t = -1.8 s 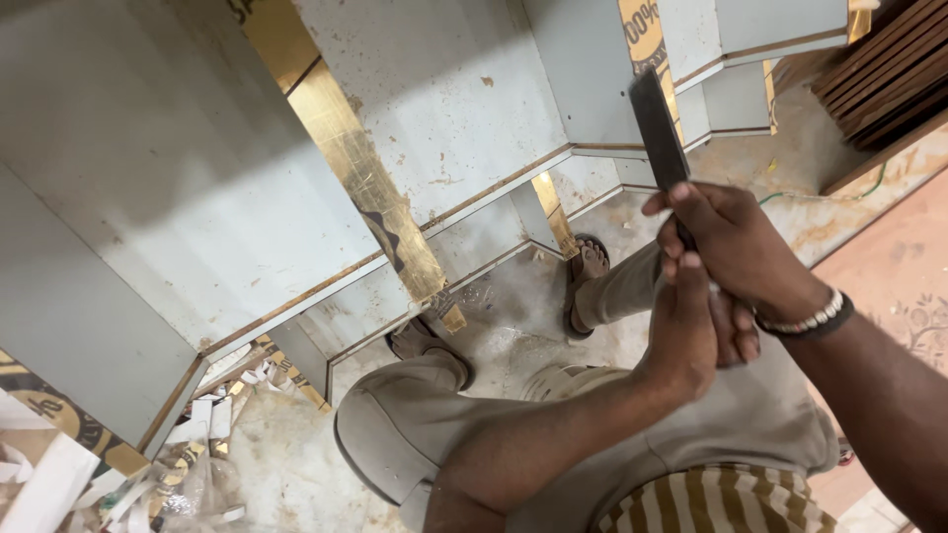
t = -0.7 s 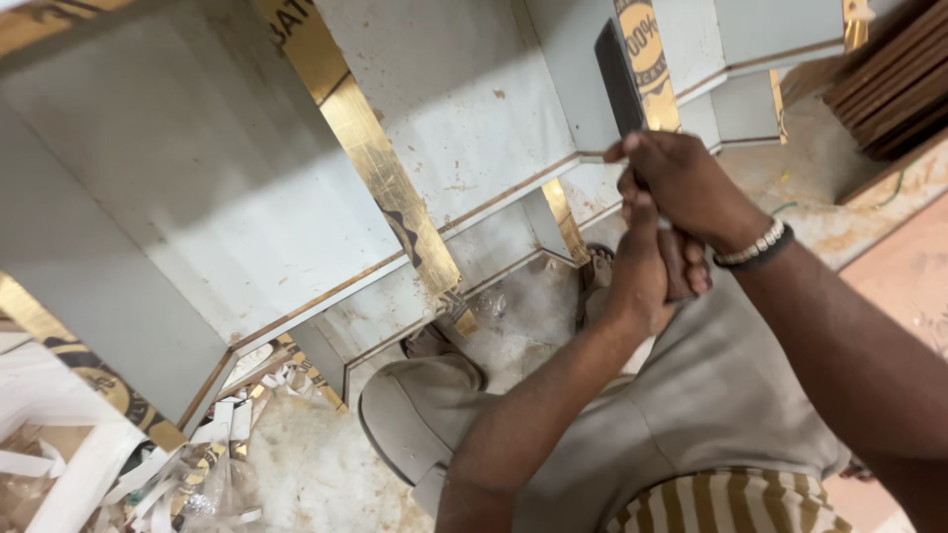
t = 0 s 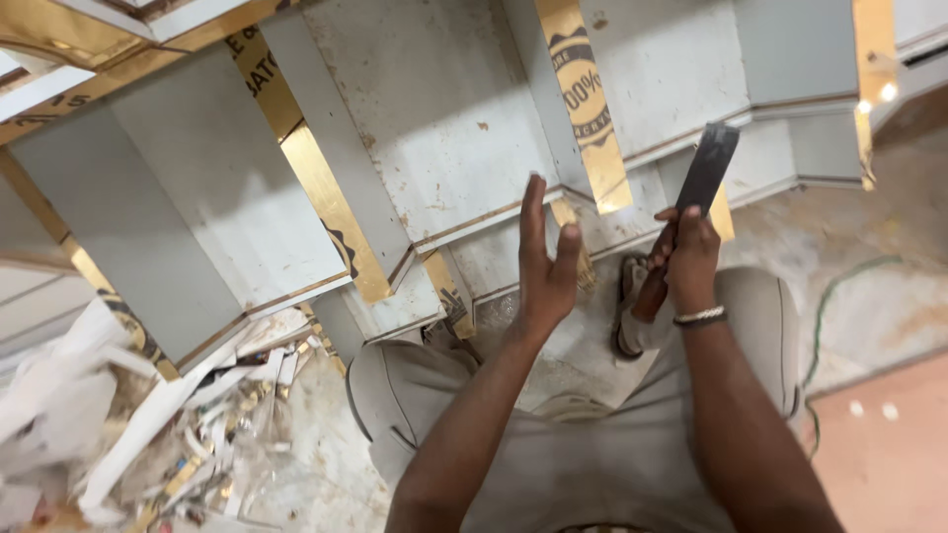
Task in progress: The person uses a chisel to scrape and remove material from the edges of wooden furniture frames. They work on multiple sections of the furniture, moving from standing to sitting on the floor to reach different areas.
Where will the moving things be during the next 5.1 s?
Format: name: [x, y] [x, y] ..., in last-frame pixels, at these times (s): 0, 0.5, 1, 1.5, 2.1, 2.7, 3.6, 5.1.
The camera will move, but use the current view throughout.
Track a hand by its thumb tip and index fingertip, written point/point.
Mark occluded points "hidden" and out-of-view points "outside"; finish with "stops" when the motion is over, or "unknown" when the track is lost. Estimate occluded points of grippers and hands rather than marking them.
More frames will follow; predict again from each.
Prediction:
wide chisel with brown wooden handle: [681, 222] [649, 246] [657, 258] [653, 270] [653, 275] [639, 288] [626, 328] [612, 323]
left hand: [571, 226]/[535, 181] [585, 268]/[531, 195] [592, 233]/[561, 200] [573, 234]/[569, 203] [569, 228]/[564, 206] [581, 261]/[527, 217] [658, 362]/[597, 297] [419, 302]/[408, 301]
right hand: [699, 198]/[662, 214] [663, 221]/[628, 243] [668, 234]/[637, 255] [656, 242]/[635, 257] [637, 256]/[637, 260] [635, 264]/[620, 279] [623, 292]/[614, 304] [611, 292]/[604, 301]

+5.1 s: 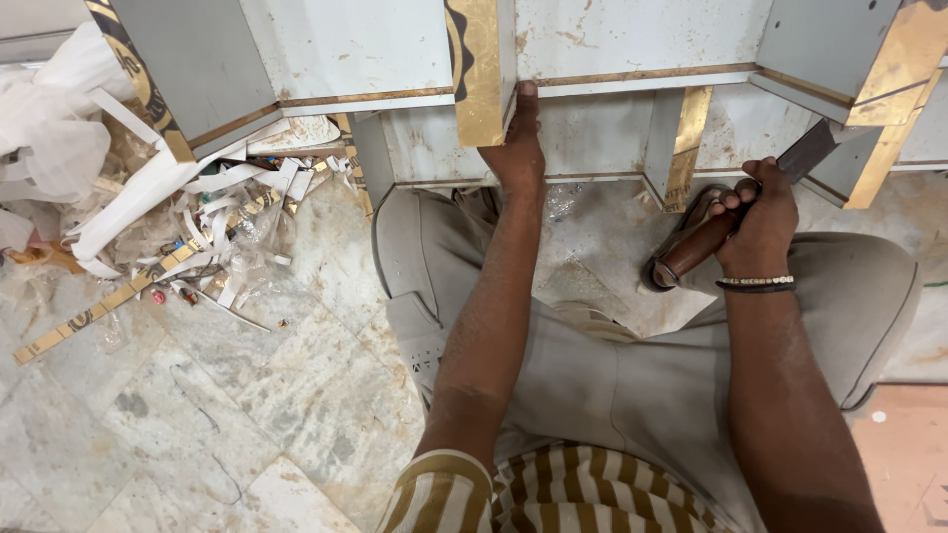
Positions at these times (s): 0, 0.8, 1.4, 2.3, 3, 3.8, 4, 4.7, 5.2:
wide chisel with brown wooden handle: [748, 200] [760, 187] [773, 178] [789, 174] [829, 189] [758, 184] [738, 189] [740, 166] [741, 163]
left hand: [530, 85]/[511, 82] [596, 78]/[593, 83] [695, 59]/[698, 70] [673, 48]/[744, 49] [778, 69]/[765, 73] [688, 241]/[691, 207] [672, 222]/[679, 191] [689, 214]/[681, 189] [692, 214]/[682, 190]
right hand: [771, 161]/[753, 170] [777, 151]/[762, 158] [785, 150]/[765, 158] [803, 145]/[779, 150] [850, 165]/[826, 169] [778, 186]/[775, 198] [881, 113]/[899, 89] [863, 72]/outside [867, 108]/[910, 80]

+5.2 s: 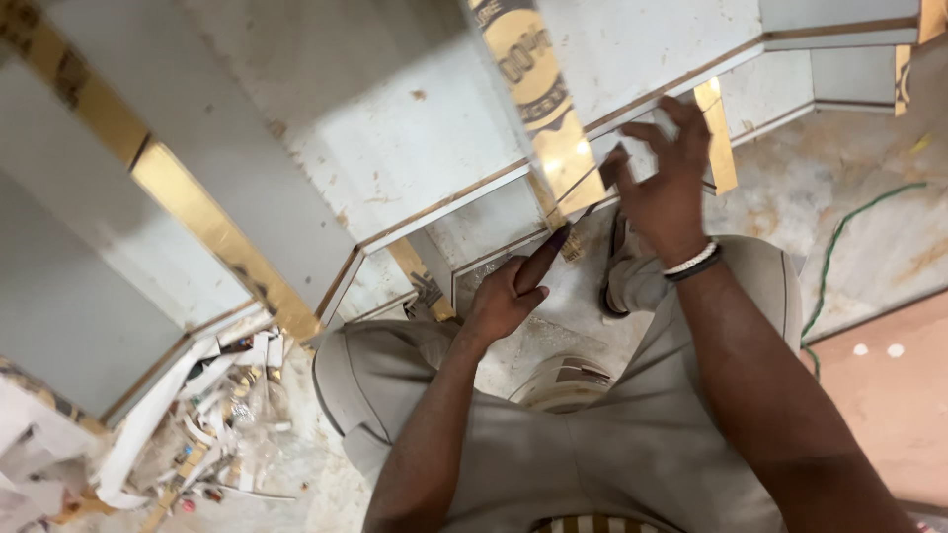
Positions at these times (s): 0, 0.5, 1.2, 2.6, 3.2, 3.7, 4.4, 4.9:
wide chisel with brown wooden handle: [564, 231] [605, 261] [624, 265] [389, 461] [377, 460] [354, 440] [273, 368] [195, 417]
left hand: [546, 290]/[533, 269] [572, 329]/[562, 288] [302, 316]/[254, 304] [230, 373]/[229, 279] [204, 379]/[227, 266] [192, 391]/[213, 274] [190, 394]/[214, 270] [190, 383]/[180, 284]
right hand: [616, 164]/[628, 136] [606, 243]/[597, 240] [607, 245]/[599, 254] [383, 473]/[373, 396] [363, 464]/[354, 398] [331, 435]/[325, 361] [208, 378]/[232, 280] [84, 438]/[105, 300]

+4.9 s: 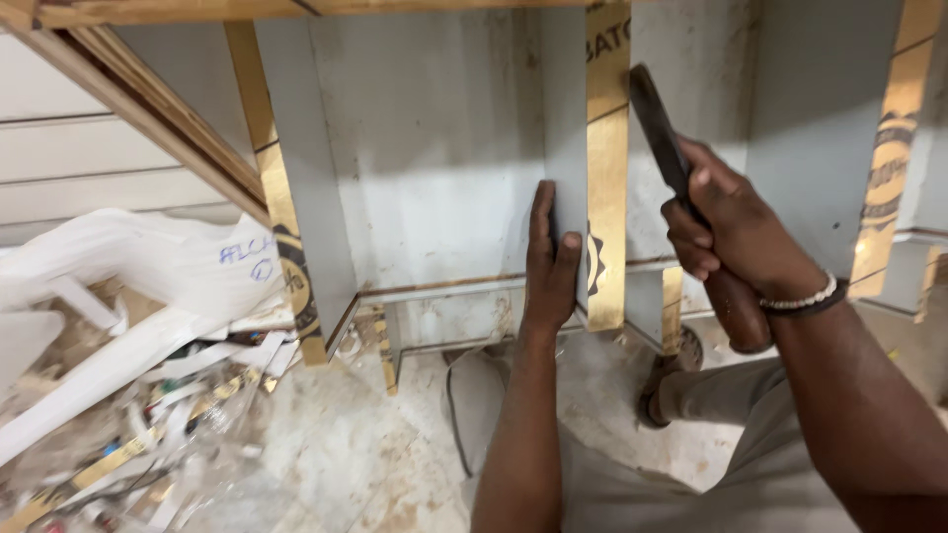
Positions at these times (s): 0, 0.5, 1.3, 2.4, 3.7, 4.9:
wide chisel with brown wooden handle: [690, 212] [684, 241] [689, 259] [658, 268] [651, 400] [645, 434]
left hand: [577, 230]/[548, 181] [559, 226]/[539, 183] [550, 220]/[537, 184] [544, 204]/[535, 177] [516, 380]/[477, 359] [497, 356]/[456, 337]
right hand: [701, 165]/[650, 129] [683, 195]/[638, 169] [672, 206]/[634, 173] [654, 220]/[618, 191] [629, 385]/[612, 340] [624, 420]/[612, 375]

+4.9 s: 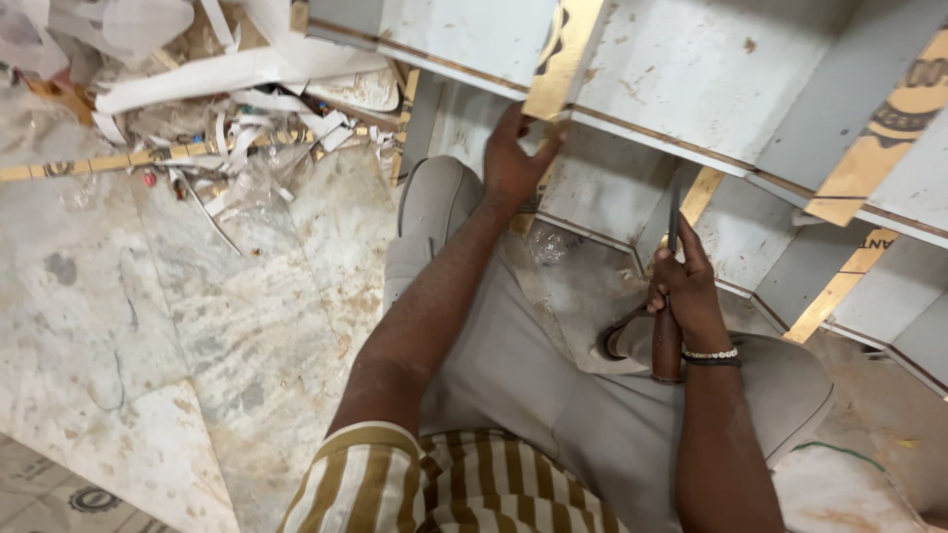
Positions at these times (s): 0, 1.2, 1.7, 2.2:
wide chisel with brown wooden handle: [671, 275] [594, 304] [589, 306] [573, 300]
left hand: [567, 134]/[536, 97] [542, 236]/[530, 224] [362, 91]/[311, 84] [329, 46]/[316, 43]
right hand: [657, 251]/[675, 211] [573, 277]/[580, 257] [568, 279]/[577, 254] [552, 273]/[568, 250]

